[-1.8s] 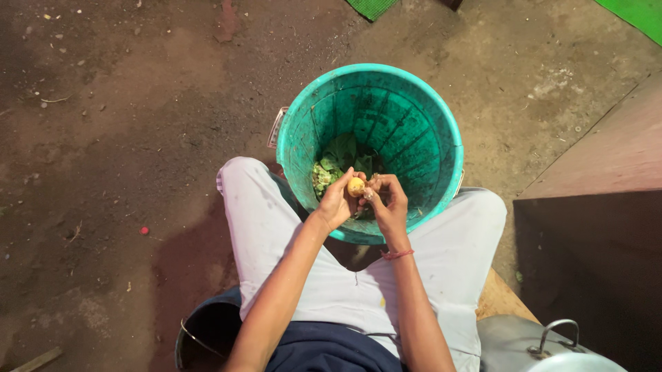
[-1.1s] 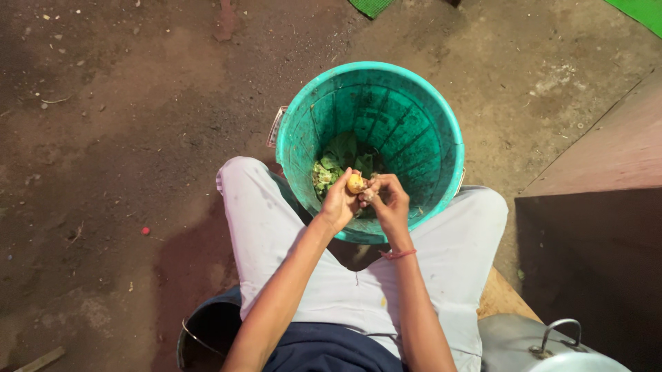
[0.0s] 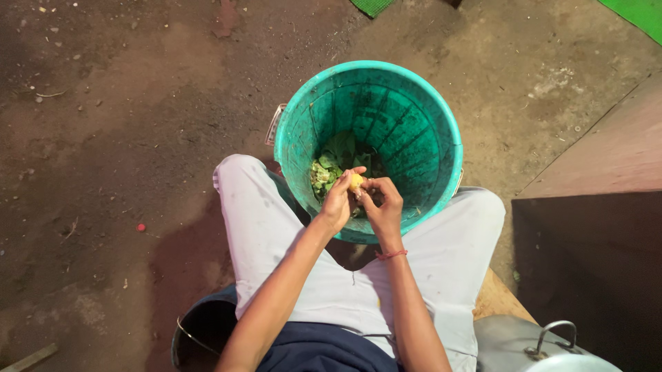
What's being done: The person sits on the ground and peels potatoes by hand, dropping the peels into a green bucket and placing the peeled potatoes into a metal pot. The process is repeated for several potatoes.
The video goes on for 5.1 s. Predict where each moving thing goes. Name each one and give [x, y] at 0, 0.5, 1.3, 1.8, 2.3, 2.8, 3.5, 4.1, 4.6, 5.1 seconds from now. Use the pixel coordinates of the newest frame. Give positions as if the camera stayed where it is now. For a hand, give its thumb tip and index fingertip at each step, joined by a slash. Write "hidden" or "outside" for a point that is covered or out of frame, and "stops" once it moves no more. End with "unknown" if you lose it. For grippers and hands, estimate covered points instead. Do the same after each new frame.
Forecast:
small yellow boiled potato: [356, 181] [354, 179] [356, 186] [359, 185] [351, 187] [361, 187] [338, 178] [356, 181] [342, 176] [356, 177]
left hand: [346, 172]/[361, 170] [344, 171]/[351, 167] [345, 179]/[355, 178] [357, 179]/[365, 187] [345, 172]/[358, 181] [359, 177]/[364, 185] [323, 162]/[340, 167] [347, 171]/[359, 174] [331, 165]/[344, 169] [346, 170]/[359, 164]
right hand: [360, 190]/[365, 184] [355, 192]/[362, 191] [364, 193]/[366, 184] [360, 199]/[361, 190] [371, 189]/[369, 186] [368, 192]/[370, 186] [368, 200]/[374, 176] [356, 191]/[364, 188] [402, 230]/[401, 216] [361, 190]/[370, 180]

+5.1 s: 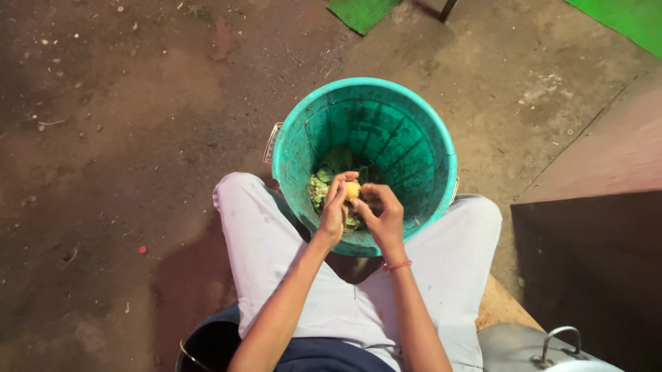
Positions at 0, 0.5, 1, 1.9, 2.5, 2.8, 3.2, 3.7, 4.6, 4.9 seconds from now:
small yellow boiled potato: [352, 189] [345, 199] [352, 202] [336, 179] outside outside hidden hidden hidden hidden
left hand: [341, 183]/[354, 176] [331, 187]/[342, 182] [363, 203]/[355, 187] [348, 176]/[341, 178] outside outside [499, 345]/[500, 343] outside [381, 208]/[388, 194] [380, 212]/[389, 197]
right hand: [357, 203]/[365, 192] [374, 203]/[373, 192] outside outside outside outside outside outside [529, 364]/[528, 366] [526, 366]/[529, 367]

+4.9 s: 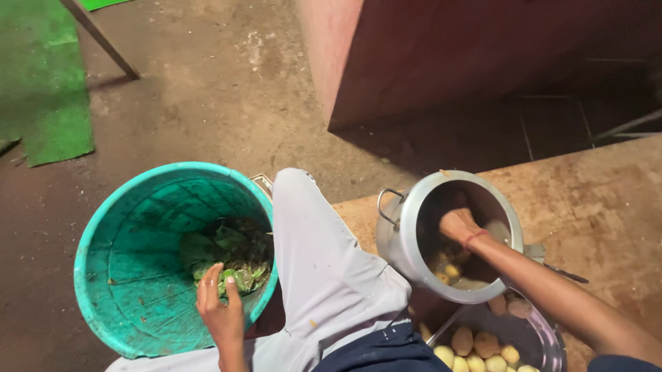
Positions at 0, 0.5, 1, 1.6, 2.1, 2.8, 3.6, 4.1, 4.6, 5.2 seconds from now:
small round boiled potato: hidden [349, 194] [211, 280] [214, 288] [208, 290] [206, 289] [208, 289] [206, 283] [199, 289] [200, 289]
left hand: [229, 280]/[220, 265] [226, 270]/[213, 260] [206, 287]/[206, 271] [204, 295]/[206, 279] [201, 292]/[202, 278] [190, 294]/[199, 277] [194, 293]/[197, 277] [206, 285]/[203, 274] [200, 287]/[200, 275] [190, 297]/[196, 282]
right hand: [439, 228]/[441, 226] [354, 200]/[354, 185] [217, 275]/[218, 271] [229, 270]/[229, 269] [212, 289]/[211, 287] [205, 293]/[203, 289] [237, 260]/[233, 251] [206, 292]/[205, 291] [208, 294]/[203, 290] [224, 263]/[221, 254]

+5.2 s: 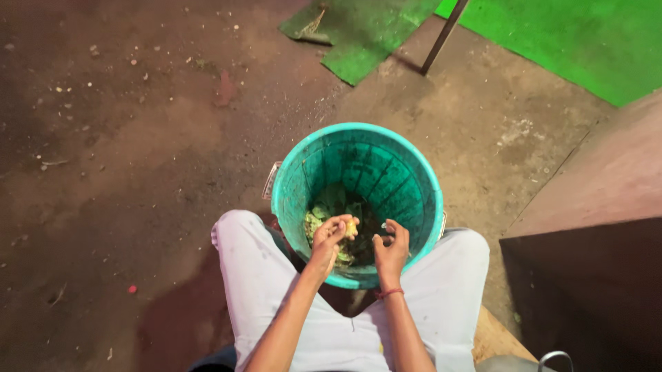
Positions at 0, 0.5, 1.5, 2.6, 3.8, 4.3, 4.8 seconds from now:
left hand: [343, 225]/[350, 220] [348, 228]/[345, 221] [345, 230]/[350, 221] [329, 219]/[346, 214] [340, 221]/[349, 218] [347, 226]/[349, 212] [340, 225]/[347, 219]
right hand: [377, 231]/[382, 224] [356, 238]/[358, 235] [351, 242]/[355, 242] [368, 233]/[366, 232] [365, 232]/[366, 224] [356, 235]/[359, 233] [345, 238]/[346, 233]

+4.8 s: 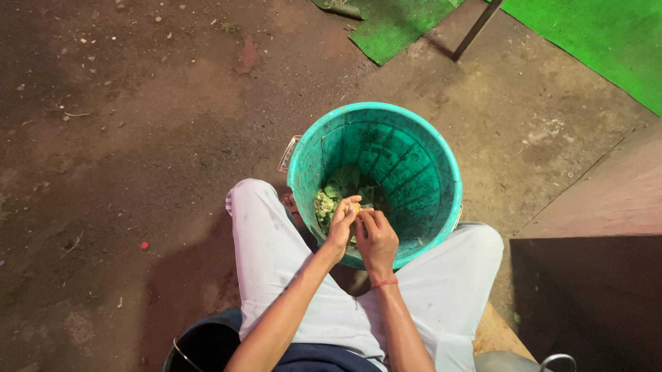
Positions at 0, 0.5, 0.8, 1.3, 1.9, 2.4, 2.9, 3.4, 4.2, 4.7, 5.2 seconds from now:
right hand: [357, 219]/[359, 213] [378, 213]/[380, 209] [367, 217]/[371, 211] [389, 215]/[395, 206] [379, 213]/[378, 213] [370, 213]/[372, 210] [382, 217]/[387, 209] [367, 217]/[368, 212] [358, 219]/[361, 216] [359, 218]/[361, 214] [376, 217]/[377, 204]

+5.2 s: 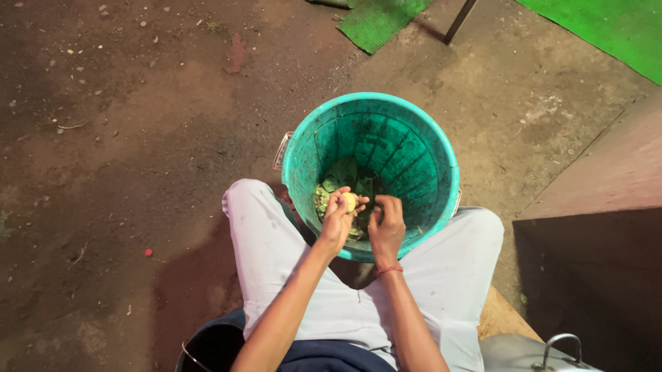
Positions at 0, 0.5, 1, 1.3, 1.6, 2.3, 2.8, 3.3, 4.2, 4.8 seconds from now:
small round boiled potato: [349, 202] [350, 199] outside hidden hidden hidden hidden hidden hidden hidden
brown-skinned oval boiled potato: hidden hidden hidden hidden hidden hidden outside [444, 162] [365, 190] [370, 192]
left hand: [342, 196]/[348, 189] [332, 188]/[356, 189] outside outside outside outside outside [458, 171]/[450, 154] [368, 201]/[368, 178] [370, 202]/[371, 183]
right hand: [373, 210]/[374, 197] [363, 213]/[367, 202] [364, 217]/[370, 203] [366, 224]/[370, 213] [376, 222]/[381, 213] [379, 227]/[383, 219] [381, 225]/[384, 215] [417, 232]/[415, 224] [387, 197]/[387, 189] [384, 193]/[384, 188]

